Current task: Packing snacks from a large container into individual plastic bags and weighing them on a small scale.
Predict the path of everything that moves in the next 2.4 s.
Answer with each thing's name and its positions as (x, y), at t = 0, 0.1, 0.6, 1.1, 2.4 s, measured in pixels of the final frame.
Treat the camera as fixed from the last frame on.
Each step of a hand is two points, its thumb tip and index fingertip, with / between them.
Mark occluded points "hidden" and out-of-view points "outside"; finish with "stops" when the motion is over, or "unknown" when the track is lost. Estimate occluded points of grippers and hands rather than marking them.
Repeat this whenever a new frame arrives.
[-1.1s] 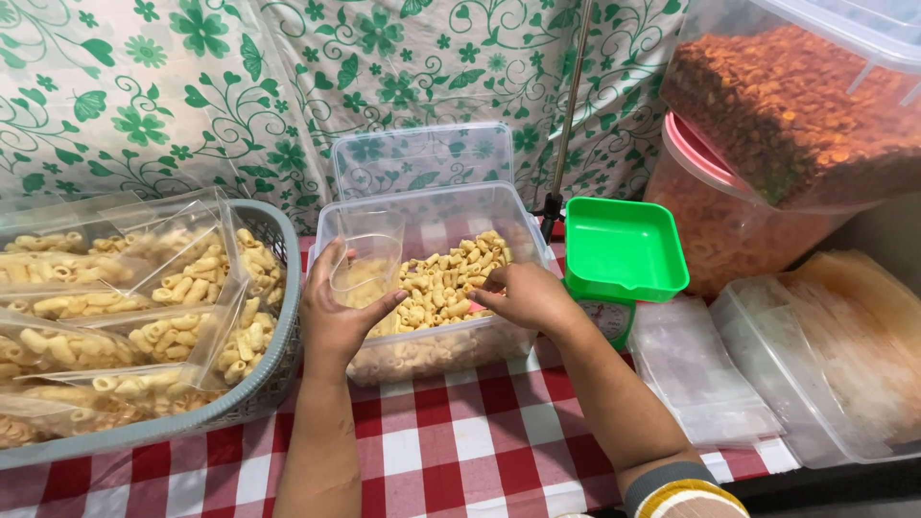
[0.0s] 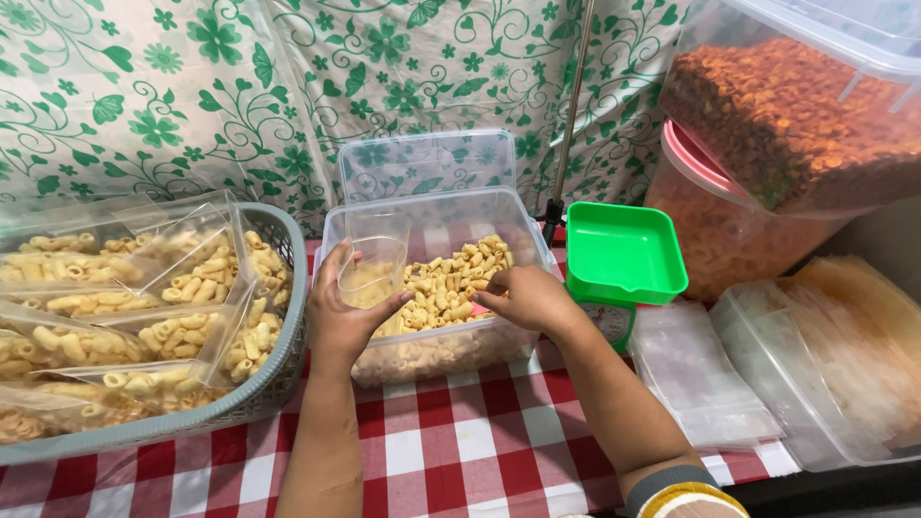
right hand: (476, 299)/(492, 299) (477, 299)/(492, 299) (476, 297)/(492, 300) (475, 296)/(491, 300) (511, 308)/(518, 295)

